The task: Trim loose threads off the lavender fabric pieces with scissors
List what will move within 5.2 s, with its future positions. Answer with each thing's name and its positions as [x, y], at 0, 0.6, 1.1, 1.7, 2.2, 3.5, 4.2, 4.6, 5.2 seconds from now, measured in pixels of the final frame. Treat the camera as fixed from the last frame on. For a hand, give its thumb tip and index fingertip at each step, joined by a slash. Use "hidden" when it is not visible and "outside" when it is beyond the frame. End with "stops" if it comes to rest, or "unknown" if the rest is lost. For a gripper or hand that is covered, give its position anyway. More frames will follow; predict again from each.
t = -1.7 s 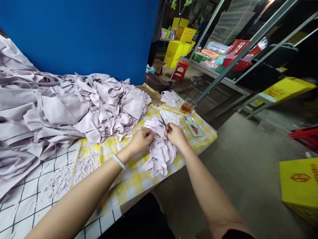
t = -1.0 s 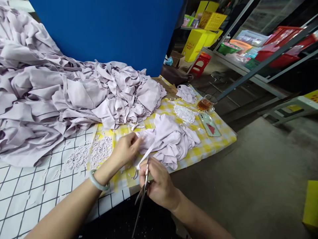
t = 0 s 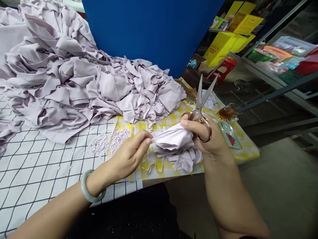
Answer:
metal scissors with copper handles: [199, 110] [148, 157] [132, 161] [131, 159] [132, 156] [265, 118] [153, 145] [146, 155] [125, 157]
lavender fabric piece: [171, 139] [148, 152] [134, 158] [134, 158] [133, 160] [176, 154] [140, 187] [132, 178] [123, 185]
left hand: [150, 142]/[153, 145] [133, 147]/[138, 156] [117, 154]/[122, 160] [118, 153]/[123, 158] [119, 152]/[124, 156] [125, 139]/[129, 149] [139, 184]/[139, 183] [127, 168]/[135, 160] [107, 164]/[115, 175]
right hand: [178, 122]/[182, 125] [133, 163]/[141, 164] [123, 171]/[137, 167] [122, 169]/[137, 165] [123, 164]/[141, 165] [202, 131]/[208, 133] [137, 153]/[137, 155] [128, 167]/[127, 164] [105, 172]/[116, 165]

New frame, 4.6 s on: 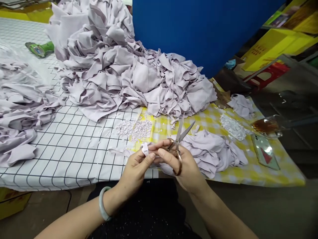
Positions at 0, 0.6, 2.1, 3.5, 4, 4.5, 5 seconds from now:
metal scissors with copper handles: [177, 143] [152, 141] [152, 143] [258, 128] [244, 140] [211, 142] [296, 120]
lavender fabric piece: [159, 161] [150, 165] [155, 160] [204, 50] hidden hidden hidden
lavender fabric piece: hidden hidden hidden [203, 142] [202, 144] [196, 146] [231, 139]
left hand: [154, 151]/[162, 146] [139, 143]/[144, 154] [143, 135]/[147, 143] [208, 35]/[212, 41] [200, 121]/[175, 137] [149, 124]/[160, 155] [191, 156]/[192, 151]
right hand: [158, 149]/[155, 147] [134, 149]/[142, 147] [144, 148]/[161, 153] [249, 124]/[222, 125] [219, 140]/[226, 142] [198, 141]/[203, 142] [246, 124]/[260, 125]

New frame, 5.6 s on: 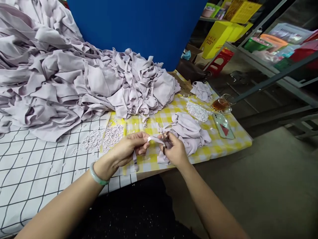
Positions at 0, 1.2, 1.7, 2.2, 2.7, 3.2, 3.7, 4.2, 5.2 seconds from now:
metal scissors with copper handles: [165, 139] [134, 143] [128, 151] [127, 150] [135, 140] [171, 117] [286, 72] [215, 95] [136, 155]
lavender fabric piece: [163, 146] [136, 165] [134, 165] [135, 166] [138, 161] [145, 144] [198, 119] [179, 137] [129, 163]
left hand: [150, 140]/[149, 141] [111, 144]/[119, 153] [110, 144]/[117, 154] [113, 145]/[120, 154] [115, 141]/[119, 151] [128, 117]/[130, 122] [165, 150]/[172, 132] [148, 155]/[148, 162] [114, 146]/[120, 153]
right hand: [158, 144]/[163, 141] [120, 156]/[135, 154] [120, 167]/[136, 159] [118, 160]/[137, 157] [129, 148]/[142, 150] [149, 129]/[159, 129] [217, 85]/[241, 98] [185, 109]/[194, 108] [118, 165]/[131, 161]

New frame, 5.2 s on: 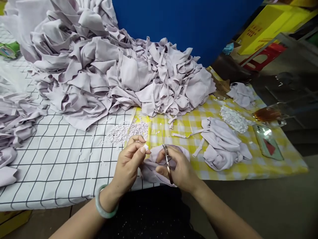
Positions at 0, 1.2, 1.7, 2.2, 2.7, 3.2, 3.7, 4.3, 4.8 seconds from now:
metal scissors with copper handles: [167, 160] [153, 152] [174, 156] [288, 133] [287, 123] [255, 112] [232, 134] [187, 146] [170, 158]
lavender fabric piece: [157, 166] [154, 161] [157, 159] [205, 89] hidden hidden hidden hidden hidden
lavender fabric piece: hidden hidden hidden [234, 129] [244, 132] [248, 147] [211, 158] [204, 151] [188, 145]
left hand: [146, 147]/[151, 155] [143, 143]/[146, 154] [137, 146]/[142, 156] [210, 73]/[220, 62] [212, 128]/[217, 126] [220, 150]/[216, 158] [179, 142]/[181, 146] [177, 143]/[184, 159] [160, 148]/[166, 161]
right hand: [150, 169]/[159, 165] [144, 163]/[163, 164] [164, 161]/[167, 148] [253, 128]/[236, 132] [253, 122]/[258, 127] [228, 118]/[236, 120] [205, 143]/[206, 140] [174, 152]/[173, 153] [161, 172]/[174, 169]

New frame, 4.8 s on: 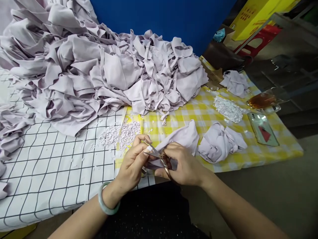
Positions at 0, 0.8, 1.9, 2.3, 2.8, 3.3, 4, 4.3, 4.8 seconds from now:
metal scissors with copper handles: [161, 157] [159, 154] outside hidden [209, 148] [186, 141] [168, 147] [161, 154] [158, 153]
lavender fabric piece: [176, 143] [175, 141] [237, 140] [278, 130] [197, 178] [197, 181] [164, 152] [158, 151] [158, 151]
left hand: [148, 148]/[155, 161] [148, 148]/[153, 159] [192, 150]/[182, 160] [228, 165]/[220, 176] [183, 145]/[184, 151] [183, 160]/[185, 177] [149, 142]/[156, 152] [145, 144]/[150, 155] [145, 145]/[153, 155]
right hand: [152, 172]/[166, 167] [150, 166]/[169, 167] [254, 106]/[262, 114] outside [188, 159]/[198, 158] [172, 158]/[171, 151] [157, 161]/[166, 154] [152, 165]/[169, 163] [149, 163]/[166, 162]

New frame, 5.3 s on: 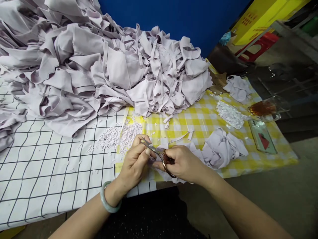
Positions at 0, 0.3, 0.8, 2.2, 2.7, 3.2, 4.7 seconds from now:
metal scissors with copper handles: [160, 155] [164, 128] [234, 152] [233, 160] [212, 142] [272, 158] [170, 166]
lavender fabric piece: [166, 163] [174, 165] [198, 161] hidden hidden hidden hidden
lavender fabric piece: [223, 148] [223, 148] [223, 148] [188, 157] [188, 159] [206, 145] [170, 164]
left hand: [149, 147]/[155, 158] [141, 143]/[146, 154] [198, 177]/[204, 142] [214, 119]/[197, 123] [219, 159]/[206, 153] [228, 158]/[230, 168] [157, 160]/[161, 167]
right hand: [153, 164]/[172, 169] [156, 141]/[171, 139] [202, 149]/[214, 156] [208, 153]/[210, 152] [199, 145]/[206, 141] [229, 138]/[243, 146] [160, 181]/[179, 175]

